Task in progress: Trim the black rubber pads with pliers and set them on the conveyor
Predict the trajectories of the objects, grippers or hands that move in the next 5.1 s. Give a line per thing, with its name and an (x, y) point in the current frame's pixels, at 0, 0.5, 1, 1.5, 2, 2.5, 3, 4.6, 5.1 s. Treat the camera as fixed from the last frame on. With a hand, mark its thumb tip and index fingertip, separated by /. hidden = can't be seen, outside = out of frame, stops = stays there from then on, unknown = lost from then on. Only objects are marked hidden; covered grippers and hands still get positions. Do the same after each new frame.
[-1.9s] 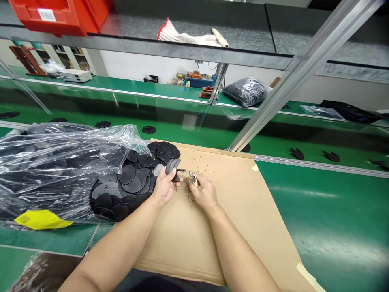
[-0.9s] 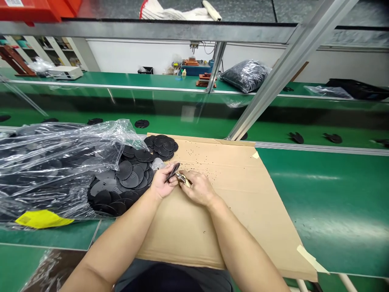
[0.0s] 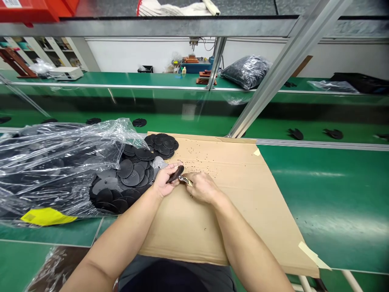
pliers with cream handles: (185, 181) (196, 169) (187, 146) (174, 142) (178, 143) (210, 170) (202, 173) hidden hidden
black rubber pad stack: (176, 174) (179, 170) (181, 169) (174, 169) (181, 167) (183, 159) (178, 162) (190, 167) (191, 163)
black rubber disc: hidden hidden hidden (165, 146) (166, 146) (200, 159) (191, 163) hidden hidden
left hand: (180, 167)/(181, 165) (179, 163)/(179, 162) (178, 161)/(181, 162) (173, 159)/(176, 160) (175, 157)/(176, 160) (176, 158)/(175, 156) (180, 162)/(177, 157) (188, 172)/(189, 162) (189, 169)/(191, 157)
right hand: (191, 184)/(181, 182) (195, 172)/(192, 159) (181, 148)/(182, 145) (167, 146)/(173, 146) (170, 146)/(175, 146) (204, 159)/(208, 157) (194, 163)/(198, 164) unknown

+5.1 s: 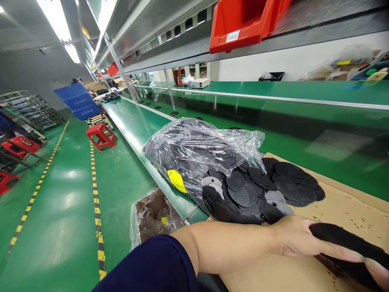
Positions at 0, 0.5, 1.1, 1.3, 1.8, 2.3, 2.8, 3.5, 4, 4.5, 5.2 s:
pliers with cream handles: hidden outside outside outside outside outside outside outside (384, 278) (370, 271) (359, 264)
black rubber pad stack: (346, 245) (343, 246) (332, 244) (328, 242) (333, 189) (271, 146) stops
black rubber pad stack: outside outside outside outside outside outside outside outside (376, 259) (358, 245) (351, 242)
left hand: (359, 260)/(354, 235) (375, 258)/(360, 243) (359, 247)/(360, 256) (355, 245)/(354, 257) (369, 202)/(364, 186) (382, 181)/(365, 166) outside (342, 231)/(316, 214) (338, 228)/(319, 212) (323, 224)/(319, 210) (322, 222)/(315, 206)

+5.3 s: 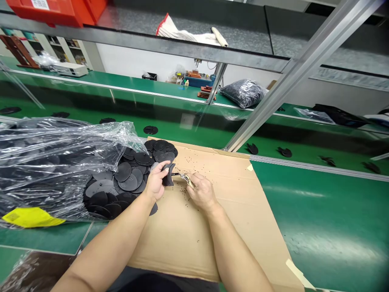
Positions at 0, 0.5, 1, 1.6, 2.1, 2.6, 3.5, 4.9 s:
pliers with cream handles: (186, 179) (189, 179) (183, 185) (181, 192) (182, 192) (181, 192) (185, 189) (195, 173)
black rubber pad stack: (168, 174) (171, 166) (167, 178) (168, 184) (168, 184) (168, 185) (167, 182) (177, 170)
left hand: (171, 168)/(169, 161) (170, 166)/(167, 159) (170, 167)/(173, 167) (174, 171)/(175, 173) (174, 171)/(175, 173) (175, 172)/(176, 173) (173, 169)/(174, 171) (177, 169)/(172, 165)
right hand: (190, 183)/(183, 177) (189, 183)/(184, 174) (183, 189)/(175, 180) (182, 196)/(175, 196) (182, 197)/(173, 195) (182, 198)/(173, 194) (185, 190)/(179, 188) (186, 171)/(188, 171)

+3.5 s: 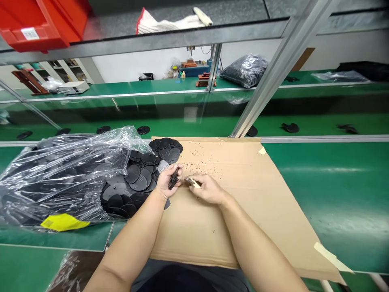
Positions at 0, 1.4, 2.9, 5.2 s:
pliers with cream handles: (193, 182) (201, 166) (195, 174) hidden
black rubber pad stack: (174, 178) (183, 165) (182, 168) hidden
left hand: (178, 165)/(180, 167) (182, 164)/(177, 161) (182, 164)/(183, 164) (175, 237)/(183, 232)
right hand: (193, 184)/(187, 182) (192, 164)/(194, 165) (188, 171)/(184, 168) unknown

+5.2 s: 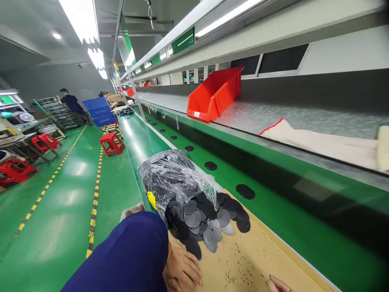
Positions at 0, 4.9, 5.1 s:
left hand: (178, 291)/outside (122, 117)/(123, 118) (129, 115)/(130, 115)

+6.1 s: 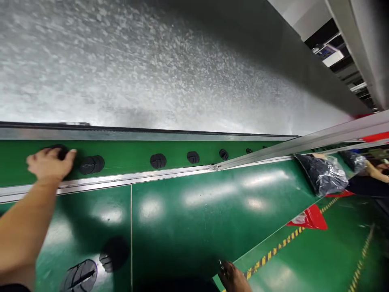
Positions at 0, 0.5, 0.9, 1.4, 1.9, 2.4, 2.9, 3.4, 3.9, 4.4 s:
pliers with cream handles: (223, 268) (192, 161) (196, 156) (159, 162) (171, 173) (209, 220) (254, 187) (256, 160) (257, 157) (270, 200)
black oval rubber pad: (71, 165) (123, 159) (121, 162) (143, 204) (146, 214) (146, 214) (146, 214) hidden hidden hidden
black oval rubber pad: (91, 165) (91, 165) (91, 165) (91, 165) (129, 163) (130, 190) hidden hidden hidden hidden
black oval rubber pad: (158, 161) (158, 161) (158, 161) (151, 159) (157, 180) (177, 241) (177, 241) hidden hidden hidden
black oval rubber pad: (193, 157) (190, 157) (190, 160) (176, 239) (176, 239) (176, 239) hidden hidden hidden hidden
black oval rubber pad: (224, 154) (224, 154) (224, 154) (224, 154) (224, 154) (224, 154) (224, 154) (221, 157) (207, 154) (227, 153)
black oval rubber pad: (249, 151) (249, 151) (249, 151) (249, 151) (249, 151) (249, 151) (249, 151) (248, 154) (245, 154) (261, 195)
right hand: (219, 267)/(216, 267) (193, 163)/(190, 159) (193, 157)/(192, 160) (156, 167)/(151, 166) (164, 181)/(163, 180) (202, 227)/(198, 220) (252, 188)/(248, 184) (255, 160)/(253, 156) (255, 156)/(252, 154) (272, 199)/(266, 198)

